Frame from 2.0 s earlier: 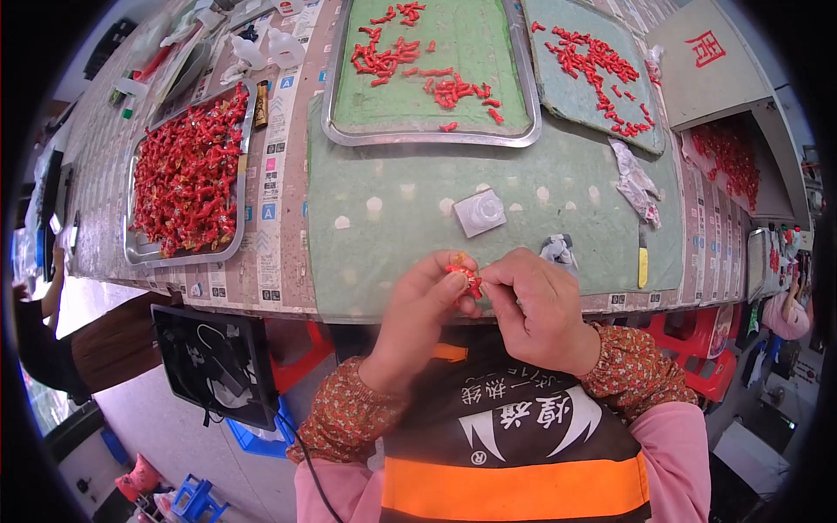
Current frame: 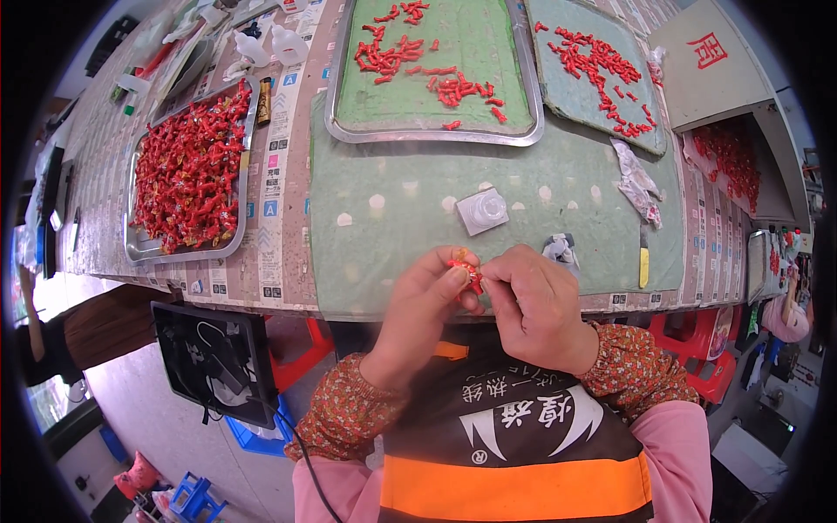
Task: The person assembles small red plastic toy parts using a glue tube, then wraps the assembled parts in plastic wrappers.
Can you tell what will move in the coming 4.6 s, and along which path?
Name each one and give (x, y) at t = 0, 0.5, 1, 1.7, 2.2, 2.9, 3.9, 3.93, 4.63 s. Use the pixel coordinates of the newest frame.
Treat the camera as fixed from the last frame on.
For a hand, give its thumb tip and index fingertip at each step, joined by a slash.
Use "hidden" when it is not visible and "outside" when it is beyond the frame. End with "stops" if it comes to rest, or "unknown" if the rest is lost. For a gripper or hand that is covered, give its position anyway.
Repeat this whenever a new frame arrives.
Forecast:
red toy figure with limbs: (469, 276) (469, 277) (469, 277) (471, 277) (461, 267) (449, 259) (464, 279) (464, 279) (466, 290)

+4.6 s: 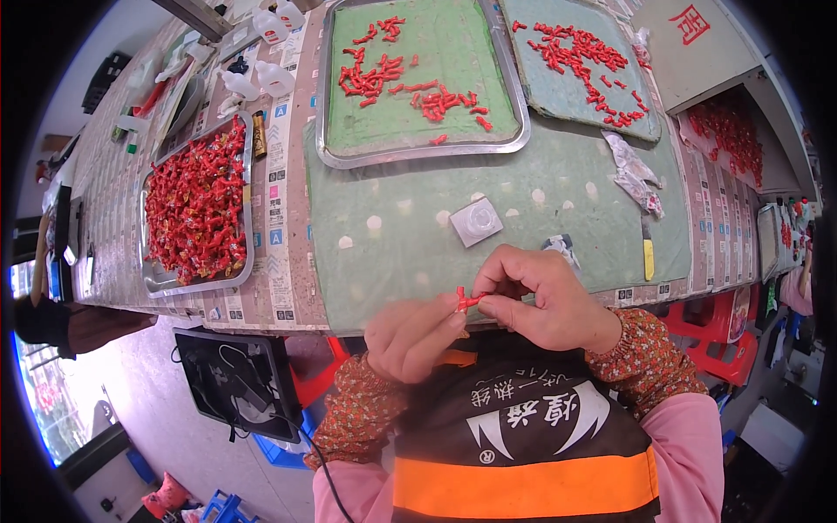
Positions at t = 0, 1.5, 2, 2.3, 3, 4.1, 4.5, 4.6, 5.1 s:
left hand: (453, 319)/(458, 313) (465, 304)/(465, 297) (464, 305)/(466, 304) (463, 306)/(465, 306) (463, 301)/(473, 299) (397, 271)/(400, 249) (389, 270)/(390, 254) (384, 271)/(386, 253) (354, 271)/(355, 258)
right hand: (486, 305)/(486, 294) (498, 304)/(495, 290) (494, 303)/(497, 293) (493, 304)/(496, 294) (488, 299)/(489, 291) (218, 184)/(217, 169) (386, 125)/(383, 102) (523, 104)/(520, 82) (700, 129)/(716, 120)

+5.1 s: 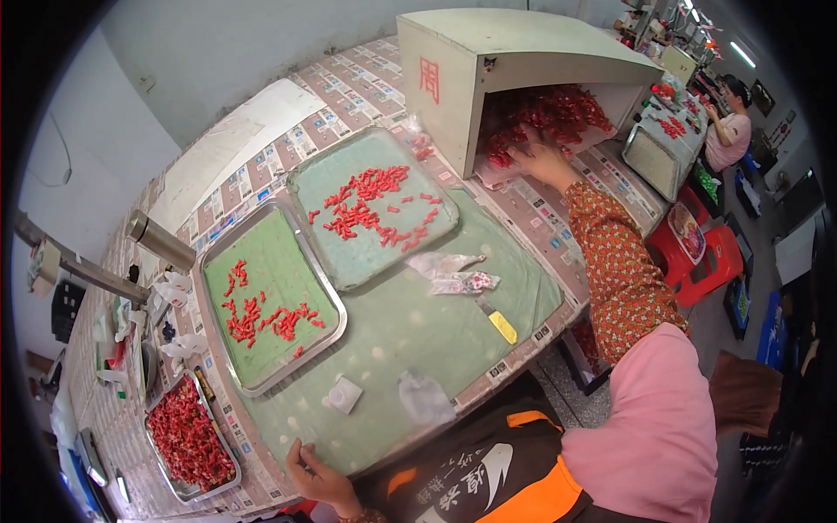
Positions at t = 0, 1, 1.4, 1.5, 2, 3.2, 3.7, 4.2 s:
handful of red and gold toy bodies: hidden hidden hidden (533, 117) (509, 172) (392, 306) stops
red and gold toy body: hidden hidden hidden hidden hidden hidden (404, 321) (384, 413)
left hand: (302, 452)/(298, 444) (306, 466)/(301, 458) (306, 461)/(300, 452) (305, 462)/(299, 453) (308, 453)/(304, 445) (315, 455)/(313, 446) (359, 438)/(360, 428) (379, 429)/(399, 414)
right hand: (509, 151)/(520, 125) (514, 126)/(518, 104) (531, 90)/(535, 81) (539, 92)/(539, 88) (507, 152)/(503, 142) (453, 301)/(444, 294) (418, 323)/(402, 313) (408, 436)/(383, 428)

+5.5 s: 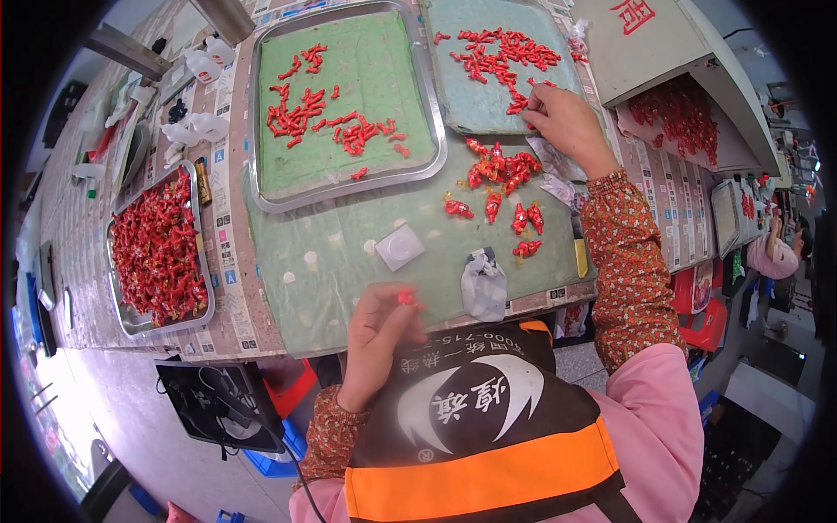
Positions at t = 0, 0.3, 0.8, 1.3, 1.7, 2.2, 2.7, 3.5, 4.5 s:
red and gold toy body: (407, 299) (407, 297) (406, 298) (408, 300) (404, 295) (399, 292) (399, 291) (401, 291) (391, 309)
small red toy limb: hidden (540, 91) (464, 239) (466, 241) (468, 238) (434, 252) (420, 241) (440, 243) (404, 311)
left hand: (405, 309)/(409, 290) (407, 308)/(412, 291) (405, 306)/(410, 290) (404, 306)/(412, 290) (399, 303)/(406, 285) (392, 300)/(402, 284) (397, 303)/(401, 283) (398, 303)/(403, 284) (396, 318)/(380, 302)
right hand: (531, 115)/(539, 110) (548, 104)/(549, 102) (491, 257)/(477, 247) (479, 246)/(479, 236) (477, 243)/(477, 231) (446, 258)/(441, 247) (435, 245)/(431, 235) (450, 237)/(448, 235) (417, 306)/(416, 301)

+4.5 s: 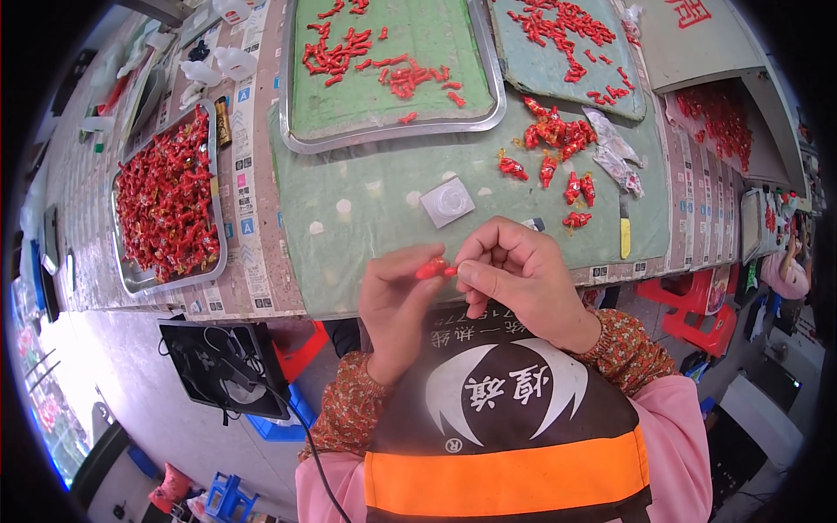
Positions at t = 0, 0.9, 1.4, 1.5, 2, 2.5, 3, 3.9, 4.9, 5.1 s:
red and gold toy body: (432, 269) (444, 282) (451, 287) (452, 288) (455, 292) (454, 292) (452, 287) (436, 270) stops
small red toy limb: (451, 272) (453, 278) (456, 280) (457, 281) (459, 286) (459, 287) (458, 284) (465, 203) (476, 239) (468, 251)
left hand: (435, 280)/(420, 261) (442, 284)/(436, 271) (436, 286)/(446, 278) (437, 286)/(447, 279) (439, 288)/(449, 281) (442, 290)/(448, 284) (439, 288)/(446, 280) (436, 272)/(423, 261) (440, 275)/(427, 264) (443, 277)/(428, 267)
right hand: (467, 268)/(464, 263) (461, 280)/(467, 276) (463, 286)/(469, 283) (462, 286)/(469, 282) (462, 286)/(471, 281) (464, 287)/(471, 282) (462, 282)/(471, 277) (479, 209)/(482, 200) (488, 232)/(486, 235) (479, 245)/(478, 246)

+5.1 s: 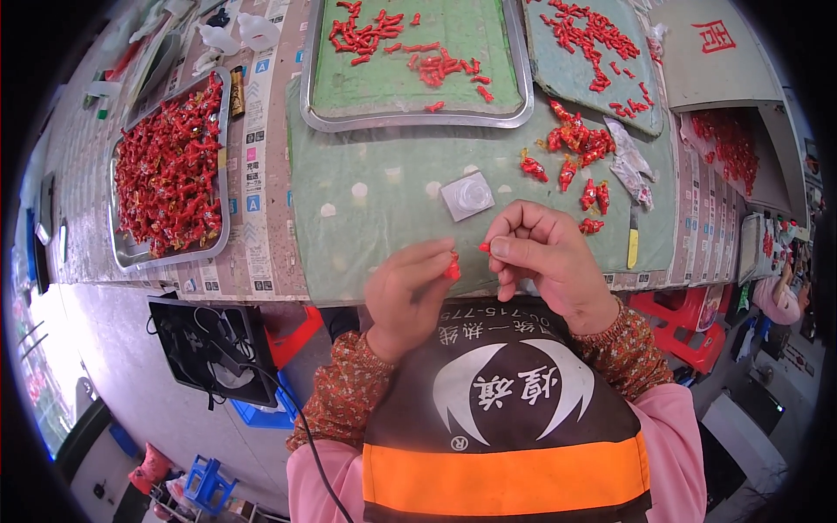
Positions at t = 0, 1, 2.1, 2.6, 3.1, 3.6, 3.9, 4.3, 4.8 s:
red and gold toy body: (452, 267) (440, 286) (459, 294) (460, 295) (465, 300) stops
small red toy limb: (485, 247) (455, 279) (465, 284) (467, 287) stops
left hand: (455, 272)/(442, 260) (441, 284)/(436, 277) (447, 290)/(452, 286) (448, 290)/(455, 286) (447, 298)/(457, 291) stops
right hand: (497, 241)/(495, 242) (470, 283)/(469, 272) (475, 287)/(482, 283) (474, 288)/(482, 283) (476, 291)/(485, 286) (474, 292)/(484, 286) stops

